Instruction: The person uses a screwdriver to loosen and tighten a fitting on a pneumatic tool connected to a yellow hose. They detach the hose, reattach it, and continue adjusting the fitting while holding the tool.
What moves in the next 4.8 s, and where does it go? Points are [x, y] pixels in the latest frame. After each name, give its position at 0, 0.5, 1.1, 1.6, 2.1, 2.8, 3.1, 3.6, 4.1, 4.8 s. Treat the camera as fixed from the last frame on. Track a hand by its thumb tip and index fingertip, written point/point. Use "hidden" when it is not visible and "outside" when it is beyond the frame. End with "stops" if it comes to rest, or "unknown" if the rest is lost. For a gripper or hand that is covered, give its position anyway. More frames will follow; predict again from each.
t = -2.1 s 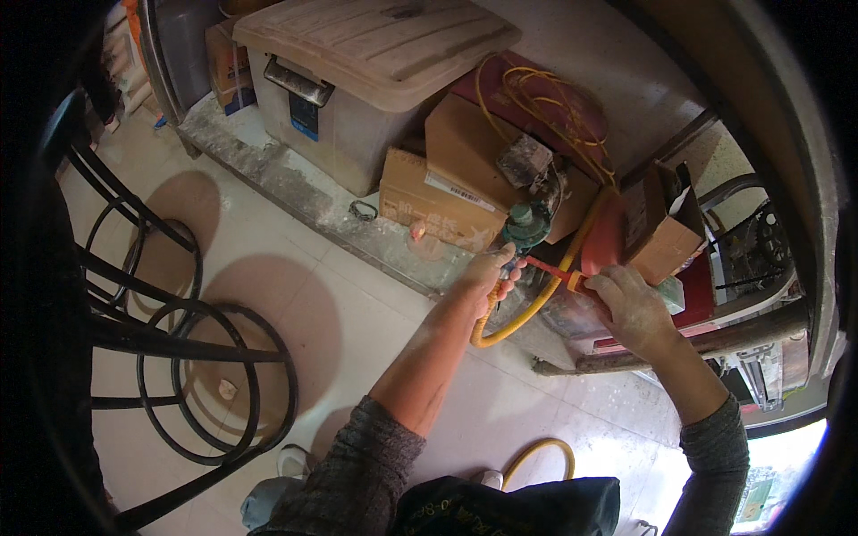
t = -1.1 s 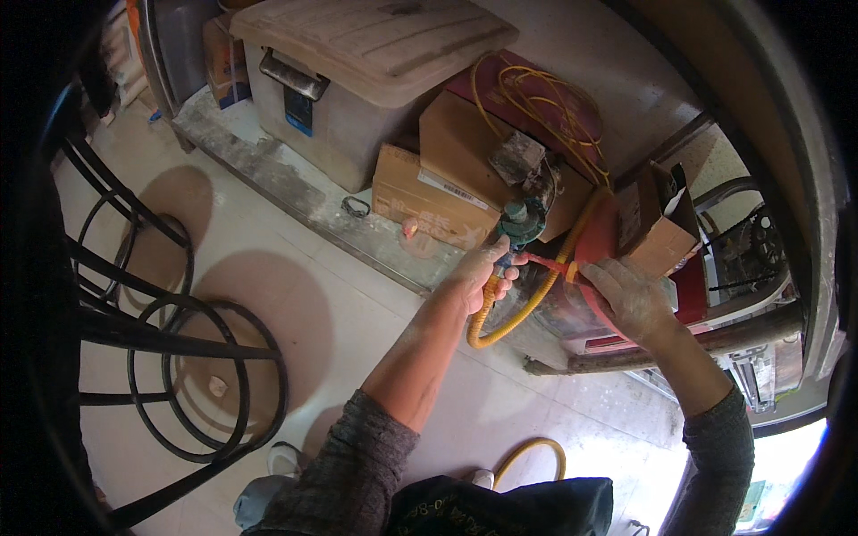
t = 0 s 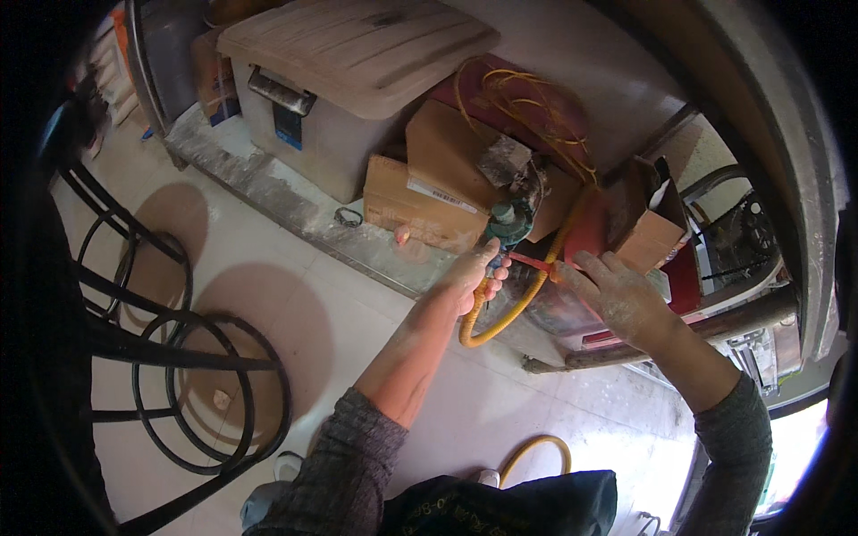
right hand: [582, 296]/[568, 258] [584, 300]/[563, 264] [573, 289]/[562, 261] [596, 282]/[570, 256] [577, 286]/[570, 254] [583, 294]/[563, 252] [576, 296]/[560, 258] [572, 273]/[556, 266] [580, 279]/[569, 254] [574, 275]/[560, 253]

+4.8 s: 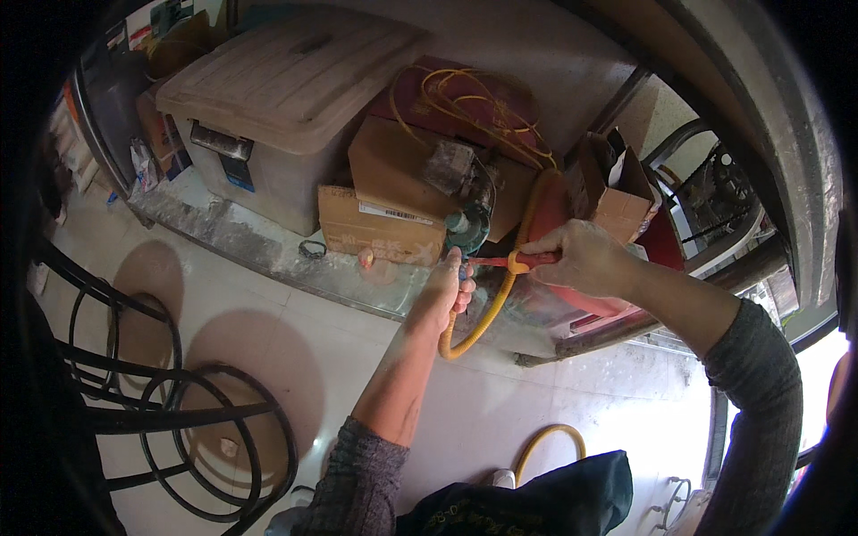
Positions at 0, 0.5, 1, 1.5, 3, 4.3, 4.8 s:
red and yellow screwdriver: [515, 261] [516, 262] [507, 260] [506, 262] [507, 260] [551, 314] [495, 286]
yellow hose: [488, 319] [488, 319] [486, 319] [491, 306] [484, 315] [492, 320] [465, 358]
left hand: [455, 249]/[467, 271] [456, 246]/[467, 268] [454, 244]/[467, 269] [459, 241]/[465, 267] [454, 244]/[468, 272] [470, 233]/[476, 227] [493, 272]/[449, 206]
right hand: [539, 272]/[521, 252] [536, 273]/[526, 256] [550, 281]/[517, 257] [537, 279]/[519, 248] [517, 263]/[525, 262] [543, 346]/[542, 331] [462, 328]/[481, 304]

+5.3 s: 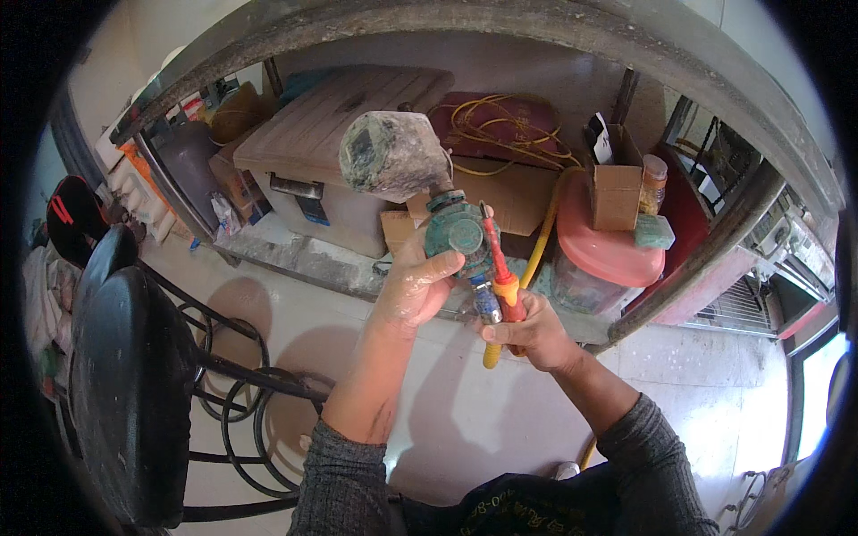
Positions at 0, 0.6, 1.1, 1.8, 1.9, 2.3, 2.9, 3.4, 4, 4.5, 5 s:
red and yellow screwdriver: [505, 285] [511, 277] [512, 287] [518, 306] [525, 310] [513, 308] [513, 312] [517, 312] [521, 314] [518, 311] [523, 335]
green valve tool with grey metal head: [448, 218] [443, 211] [442, 210] [405, 205] [411, 208] [397, 203] [432, 216] [440, 220] [445, 226] [446, 228] [471, 256]
yellow hose: [492, 354] [515, 340] [515, 346] [482, 304] [484, 305] [490, 325] [490, 331] [488, 333] [488, 331] [481, 325] [492, 346]
left hand: [464, 259]/[471, 206] [486, 247]/[469, 207] [480, 251]/[472, 218] [435, 247]/[420, 195] [442, 250]/[426, 193] [419, 241]/[416, 197] [441, 251]/[450, 213] [446, 254]/[457, 220] [456, 264]/[463, 232] [452, 267]/[463, 227] [472, 297]/[481, 261]
right hand: [484, 333]/[487, 315] [490, 306]/[503, 302] [490, 316]/[505, 310] [536, 327]/[520, 286] [543, 329]/[524, 287] [536, 333]/[521, 289] [538, 329]/[525, 298] [540, 329]/[527, 297] [542, 329]/[545, 316] [548, 330]/[539, 306] [549, 349]/[542, 327]

